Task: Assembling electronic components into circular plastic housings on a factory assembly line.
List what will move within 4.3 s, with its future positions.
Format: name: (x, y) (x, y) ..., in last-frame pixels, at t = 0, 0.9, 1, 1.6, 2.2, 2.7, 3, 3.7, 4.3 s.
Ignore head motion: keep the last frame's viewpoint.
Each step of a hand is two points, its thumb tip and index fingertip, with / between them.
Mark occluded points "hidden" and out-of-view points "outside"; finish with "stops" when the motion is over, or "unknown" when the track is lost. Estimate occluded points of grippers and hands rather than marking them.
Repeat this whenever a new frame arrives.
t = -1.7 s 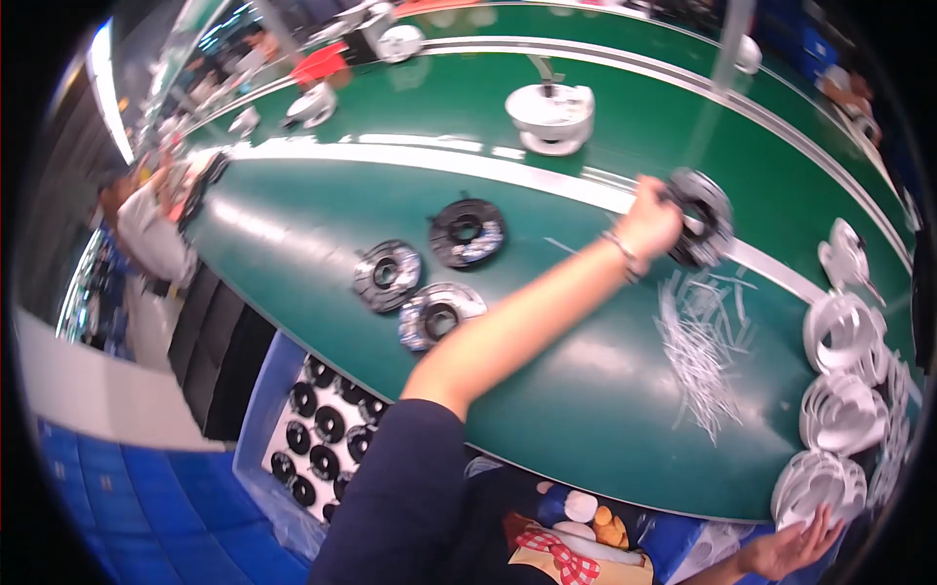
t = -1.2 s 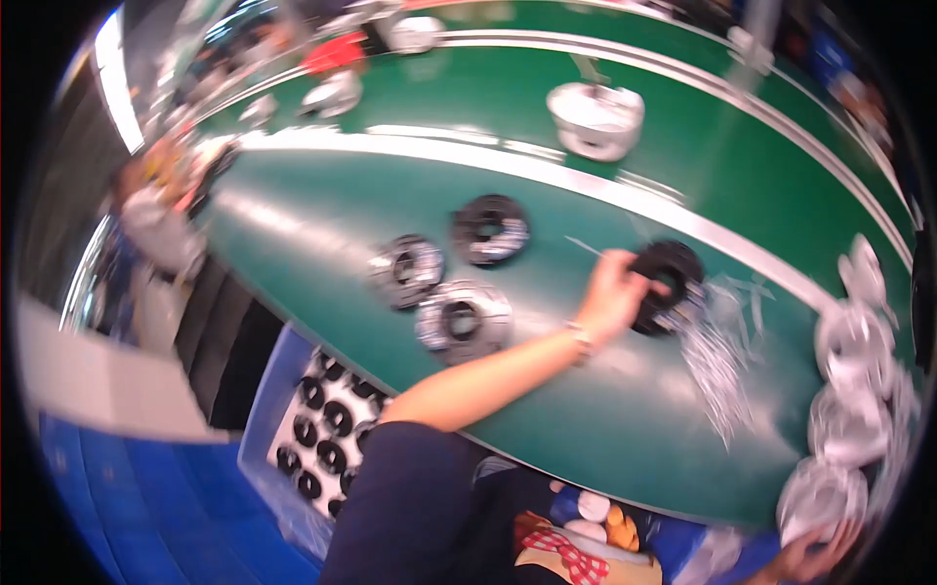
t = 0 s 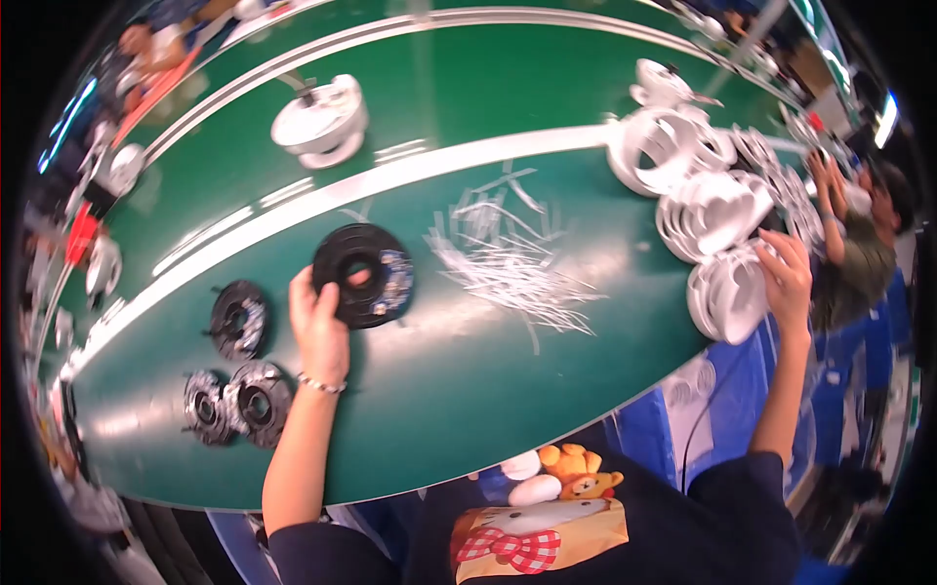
black disc with circuit board: (362, 275) (394, 269) (378, 257) (355, 262) (410, 303) (402, 347) (406, 356) (394, 344) (357, 139)
white plastic ring housing: (726, 295) (559, 368) (515, 383) (428, 385) (423, 301) (397, 355) (399, 362) (388, 343) (357, 144)
left hand: (329, 284)/(320, 262) (365, 282)/(349, 264) (361, 288)/(333, 268) (358, 296)/(319, 257) (317, 334)/(401, 275) (341, 307)/(394, 295) (322, 302)/(414, 296) (331, 319)/(383, 293) (320, 285)/(405, 275)

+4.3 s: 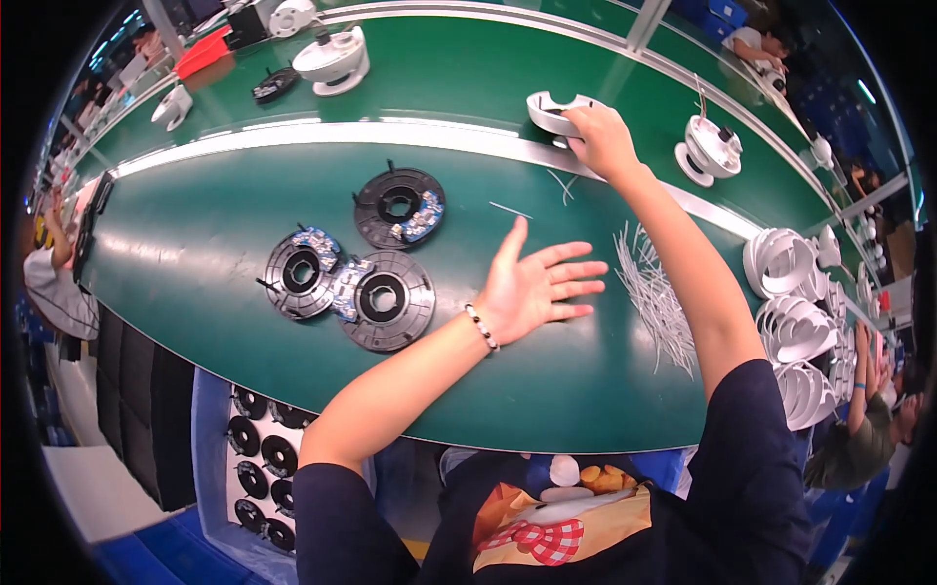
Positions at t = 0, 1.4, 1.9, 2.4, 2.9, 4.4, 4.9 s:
black disc with circuit board: (562, 113) (708, 164) stops
black disc with circuit board: (398, 208) (516, 294) (516, 276) (543, 237) (552, 234) (546, 293) (545, 295)
white plastic ring housing: (565, 117) (708, 164) stops
white plastic ring housing: (798, 395) (798, 395) (793, 397) (591, 372) (585, 360) (548, 298) (549, 296)
left hand: (519, 213)/(588, 248) (533, 256)/(562, 266) (516, 237)/(548, 247) (539, 243)/(540, 208) (547, 245)/(534, 195) (505, 213)/(580, 244) (528, 248)/(569, 246)
right hand: (578, 138)/(568, 118) (748, 304)/(775, 273) (828, 385)/(832, 385) (625, 337)/(630, 327) (577, 420)/(593, 307) (554, 357)/(594, 235) (546, 355)/(591, 242)

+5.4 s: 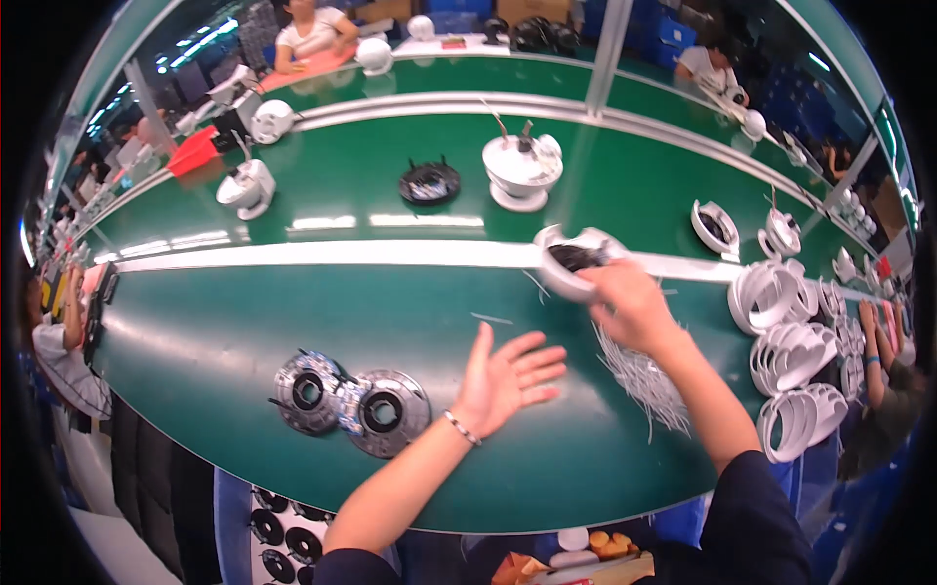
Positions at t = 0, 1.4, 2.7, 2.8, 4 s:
black disc with circuit board: (574, 259) (674, 208) stops
black disc with circuit board: (429, 183) (491, 186) (534, 370) (526, 370) (535, 359)
white plastic ring housing: (580, 263) (675, 209) stops
white plastic ring housing: (786, 426) (786, 426) hidden hidden (592, 450)
left hand: (484, 318)/(546, 336) (540, 373)/(563, 367) (486, 320)/(549, 322) (474, 318)/(534, 315) (495, 354)/(524, 329)
right hand: (601, 304)/(588, 276) (493, 212)/(481, 196) (755, 407)/(764, 394) (780, 397)/(790, 385) (636, 418)/(633, 399)

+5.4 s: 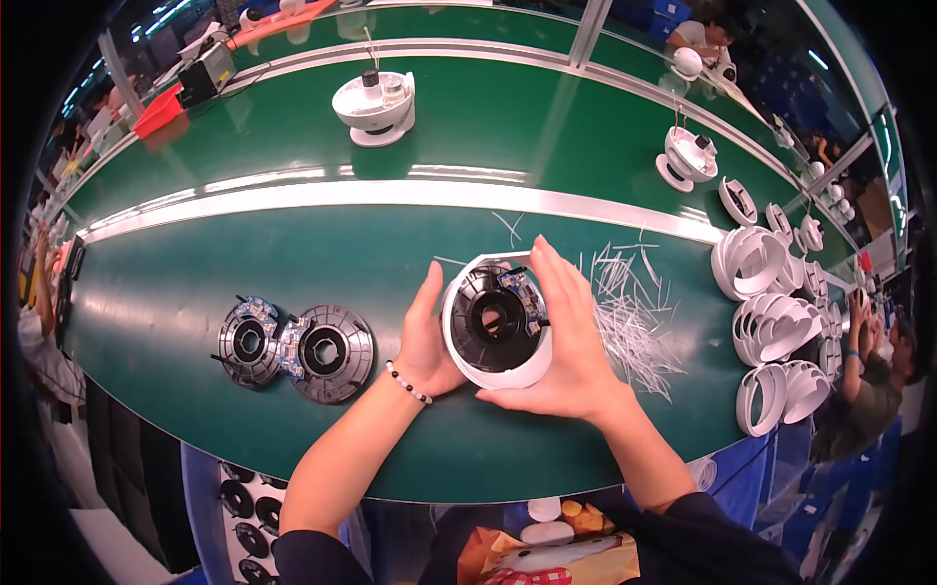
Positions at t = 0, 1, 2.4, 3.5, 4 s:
black disc with circuit board: (493, 317) (492, 322) (472, 324) (611, 359) (602, 334)
white plastic ring housing: (498, 322) (489, 326) (479, 330) (603, 366) (596, 336)
left hand: (430, 257)/(507, 266) (433, 263)/(492, 263) (461, 260)/(496, 269) (518, 314)/(533, 304) (502, 278)/(520, 288)
right hand: (491, 387)/(540, 250) (484, 387)/(509, 256) (539, 335)/(522, 334) (583, 300)/(578, 303) (616, 332)/(635, 281)

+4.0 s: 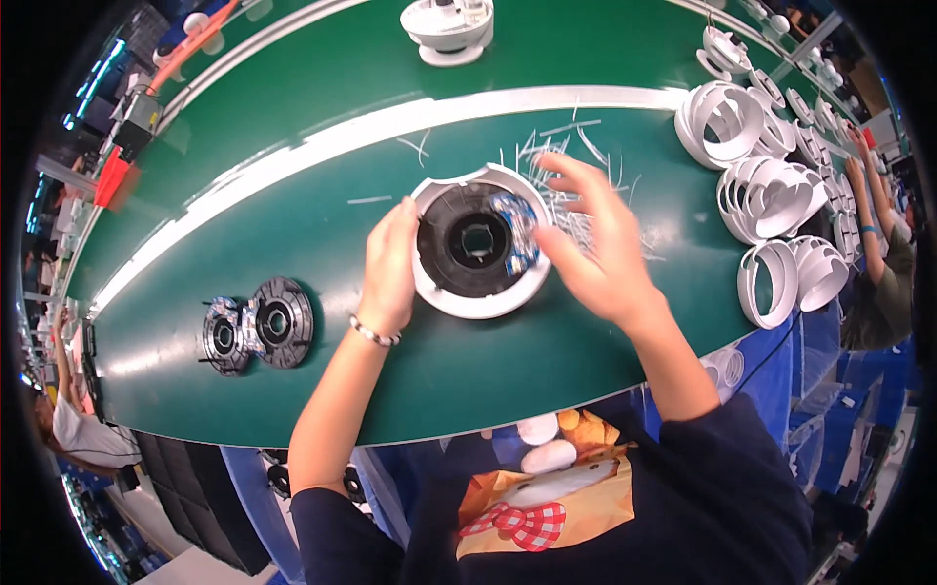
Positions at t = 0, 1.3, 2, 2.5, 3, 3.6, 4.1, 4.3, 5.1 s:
black disc with circuit board: (476, 240) (523, 49) stops
black disc with circuit board: (278, 322) (278, 322) (340, 232) (369, 204) (443, 219) (434, 270) (432, 278) (426, 280) (356, 169)
white plastic ring housing: (480, 243) (523, 50) stops
white plastic ring housing: (769, 282) (775, 284) (533, 349) (507, 331) (476, 222) (434, 269) (429, 277) (420, 280) (363, 171)
left hand: (405, 204)/(436, 207) (249, 337)/(228, 287) (324, 226)/(313, 210) (353, 221)/(341, 193) (442, 257)/(396, 198) (356, 228)/(430, 212) (331, 229)/(437, 218) (327, 236)/(421, 221) (284, 222)/(362, 191)
right hand: (532, 231)/(551, 165) (762, 283)/(767, 283) (497, 415)/(513, 404) (519, 394)/(479, 278) (453, 304)/(527, 148) (431, 345)/(458, 189) (435, 347)/(437, 201) (438, 353)/(416, 207) (396, 205)/(358, 191)

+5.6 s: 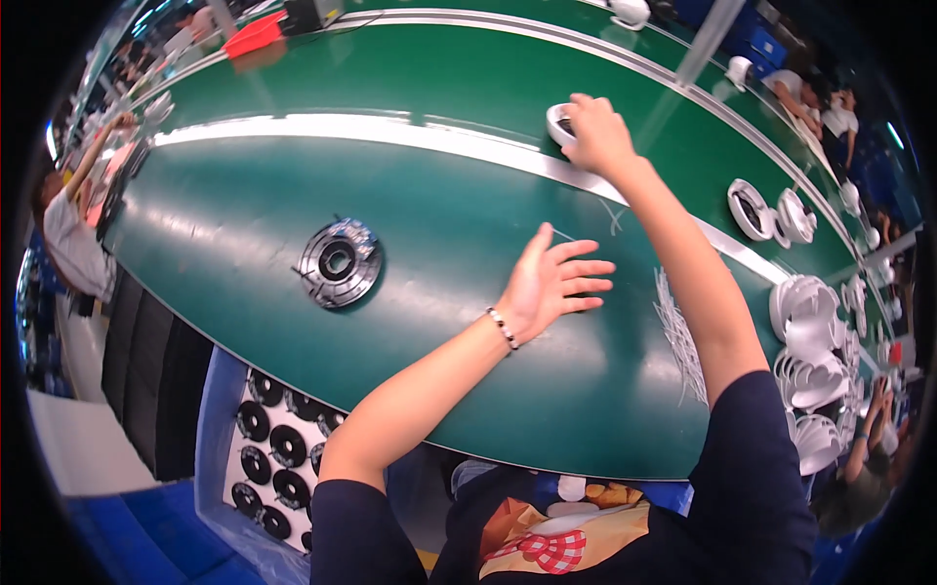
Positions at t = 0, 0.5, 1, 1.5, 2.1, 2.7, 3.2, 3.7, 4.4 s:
black disc with circuit board: (568, 126) (613, 144) stops
black disc with circuit board: (340, 262) (360, 263) (598, 263) (585, 263) (602, 260) (599, 278) (595, 296) (597, 305) (624, 295)
white plastic ring housing: (572, 129) (614, 144) stops
white plastic ring housing: (779, 438) (779, 438) (779, 438) (772, 439) (589, 400) (656, 354) (601, 296) (583, 309) (585, 289)
left hand: (546, 220)/(594, 246) (534, 224)/(587, 238) (515, 218)/(541, 217) (522, 247)/(542, 237) (563, 252)/(551, 207) unknown
right hand: (573, 147)/(567, 113) (358, 237)/(359, 212) (580, 297)/(603, 242) (753, 465)/(760, 465) (531, 430)/(556, 427) (619, 408)/(719, 309) (572, 351)/(661, 244) (565, 371)/(632, 250) (561, 373)/(637, 266)

